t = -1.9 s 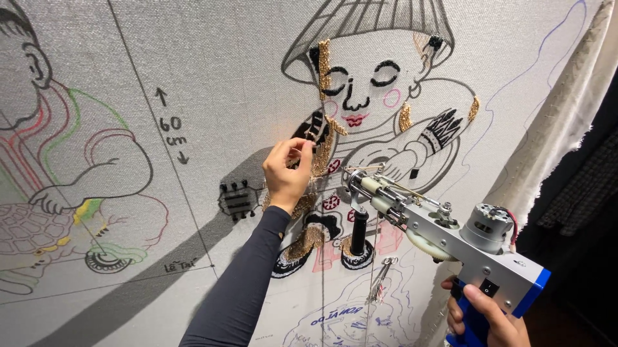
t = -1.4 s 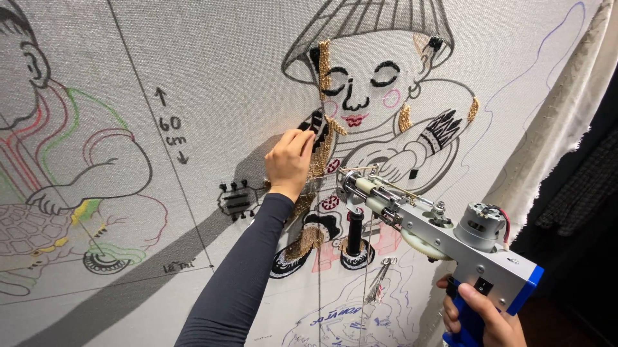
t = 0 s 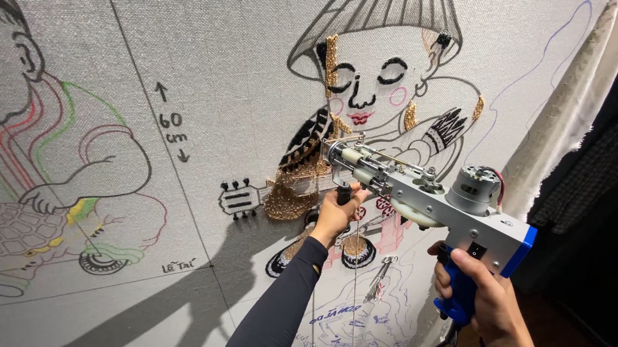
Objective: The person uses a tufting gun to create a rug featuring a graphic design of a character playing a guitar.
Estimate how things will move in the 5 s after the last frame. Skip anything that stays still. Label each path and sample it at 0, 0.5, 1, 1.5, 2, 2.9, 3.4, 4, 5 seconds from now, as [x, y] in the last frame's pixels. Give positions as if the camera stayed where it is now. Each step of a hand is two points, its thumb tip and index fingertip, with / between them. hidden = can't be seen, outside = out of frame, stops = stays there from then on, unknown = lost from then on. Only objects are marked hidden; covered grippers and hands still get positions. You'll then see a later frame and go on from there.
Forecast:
silver and blue tufting gun: [439, 209] [431, 206] [386, 212] [392, 211] [386, 210] [383, 206] [376, 202] [372, 201] [442, 221]
left hand: [365, 193]/[365, 190] [360, 190]/[360, 188] [343, 188]/[340, 190] [341, 187]/[337, 188] [338, 186]/[333, 189] [340, 188]/[337, 183] [337, 185]/[337, 181] [331, 183]/[330, 180] [355, 202]/[358, 198]
right hand: [457, 251]/[433, 252] [446, 248]/[428, 249] [394, 263]/[407, 251] [390, 255]/[394, 267] [384, 258]/[389, 267] [392, 266]/[397, 249] [389, 259]/[399, 238] [383, 260]/[391, 243] [455, 270]/[447, 257]

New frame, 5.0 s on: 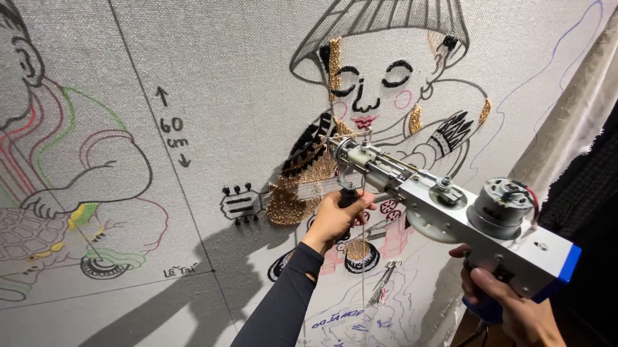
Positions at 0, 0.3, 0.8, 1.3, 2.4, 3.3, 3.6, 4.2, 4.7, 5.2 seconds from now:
silver and blue tufting gun: [456, 220] [473, 217] [486, 219] [478, 221] [464, 222] [465, 222] [453, 225] [357, 232] [296, 260] [294, 264]
small metal scissors: [387, 277] [387, 277] [387, 277] [387, 277] [387, 277] [387, 277] [387, 277] [387, 277] [387, 277] [386, 245]
left hand: [367, 200]/[370, 196] [380, 198]/[379, 203] [349, 157]/[334, 148] [345, 157]/[342, 155] [332, 137]/[325, 134] [314, 127]/[313, 131] [327, 177]/[328, 179] [295, 255]/[299, 251] [258, 279]/[259, 283] [258, 279]/[259, 287]
right hand: [468, 269]/[460, 256] [492, 272]/[469, 254] [506, 271]/[478, 258] [497, 271]/[471, 261] [485, 270]/[465, 257] [481, 271]/[460, 261] [479, 270]/[453, 263] [449, 236]/[396, 232] [382, 269]/[384, 273] [372, 259]/[376, 263]

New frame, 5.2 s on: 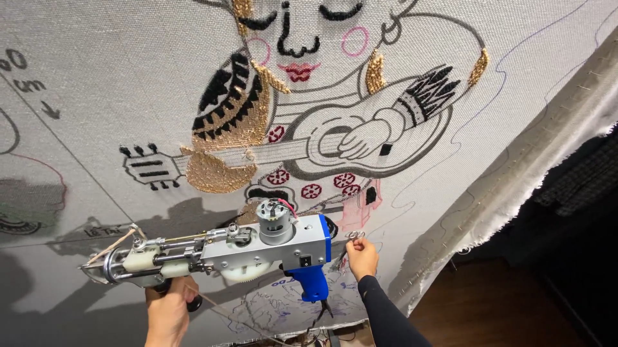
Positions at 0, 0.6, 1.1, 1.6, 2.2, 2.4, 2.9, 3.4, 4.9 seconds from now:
silver and blue tufting gun: [237, 254] [253, 254] [272, 249] [279, 245] [273, 248] [273, 246] [272, 248] [274, 245] [276, 249]
small metal scissors: [351, 245] [355, 207] hidden hidden hidden hidden hidden hidden hidden
left hand: [185, 271]/[184, 283] [192, 269]/[189, 277] [198, 264]/[197, 271] [199, 256]/[200, 263] [199, 260]/[197, 270] [199, 263]/[194, 273] [199, 263]/[197, 274] [203, 268]/[204, 273] [204, 273]/[207, 277]
right hand: [348, 242]/[352, 246] [372, 191]/[367, 189] [298, 108]/[289, 122] [229, 123]/[227, 107] [208, 107]/[205, 89] [212, 111]/[212, 97] [214, 102]/[215, 93] [223, 102]/[224, 93] [211, 107]/[209, 94]

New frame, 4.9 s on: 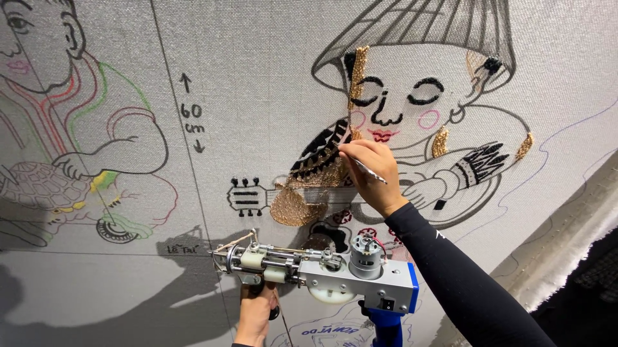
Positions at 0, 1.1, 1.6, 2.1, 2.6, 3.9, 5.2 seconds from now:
silver and blue tufting gun: [333, 276] [335, 280] [337, 279] [334, 280] [335, 282] [324, 271] [309, 271]
small metal scissors: [363, 167] [364, 166] [366, 163] [370, 164] [370, 165] [424, 257] [393, 287]
right hand: [342, 156]/[343, 148] [344, 152]/[344, 147] [345, 152]/[345, 147] [349, 152]/[349, 146] [348, 154]/[348, 148] [422, 271]/[415, 269] [388, 294]/[385, 292]

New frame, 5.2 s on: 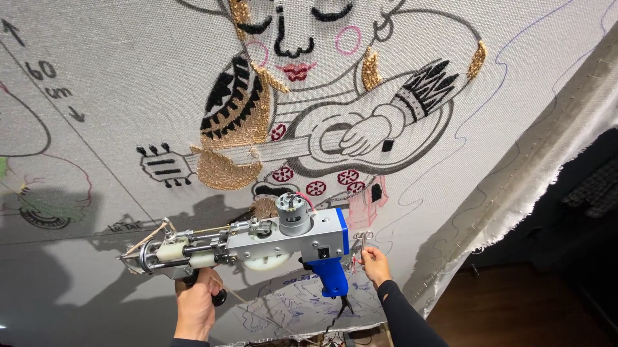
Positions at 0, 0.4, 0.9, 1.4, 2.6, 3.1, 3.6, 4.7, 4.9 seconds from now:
silver and blue tufting gun: [258, 246] [268, 245] [313, 226] [373, 242] [416, 268] [410, 239] [401, 230] [411, 249] [408, 247]
small metal scissors: [359, 247] [357, 270] stops
left hand: [211, 265]/[212, 268] [215, 261]/[214, 266] [251, 240]/[252, 247] [298, 248]/[303, 239] [329, 232]/[332, 234] [325, 191]/[327, 193] [326, 184]/[323, 187] [320, 194]/[326, 193] [322, 194]/[326, 192]
right hand: [363, 251]/[361, 249] [364, 254]/[366, 255] [402, 240]/[359, 235] [398, 286]/[388, 285] outside [390, 337]/[382, 310] [371, 325]/[370, 300] [399, 342]/[394, 312] [393, 345]/[384, 311]

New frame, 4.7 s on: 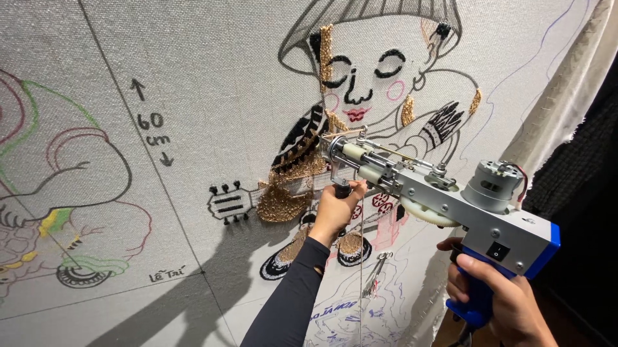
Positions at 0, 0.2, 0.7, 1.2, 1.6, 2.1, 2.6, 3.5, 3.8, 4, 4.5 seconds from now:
silver and blue tufting gun: [446, 204] [444, 204] [439, 201] [405, 196] [382, 203] [385, 200] [384, 197] [382, 200] [376, 201] stops
left hand: [364, 187]/[363, 189] [364, 188]/[362, 189] [362, 186]/[362, 190] [344, 180]/[343, 185] [331, 181]/[330, 181] [332, 183]/[327, 188] [333, 179]/[328, 182] [331, 175]/[332, 175] [325, 180]/[329, 174] [321, 175]/[326, 174] [324, 172]/[324, 186]
right hand: [462, 257]/[447, 249] [462, 256]/[442, 247] [456, 252]/[439, 246] [410, 248]/[412, 248] [377, 250]/[384, 255] [380, 242]/[387, 248] [379, 238]/[384, 244] [382, 240]/[395, 256] [410, 253]/[403, 221] [406, 254]/[405, 231] [416, 250]/[413, 223]

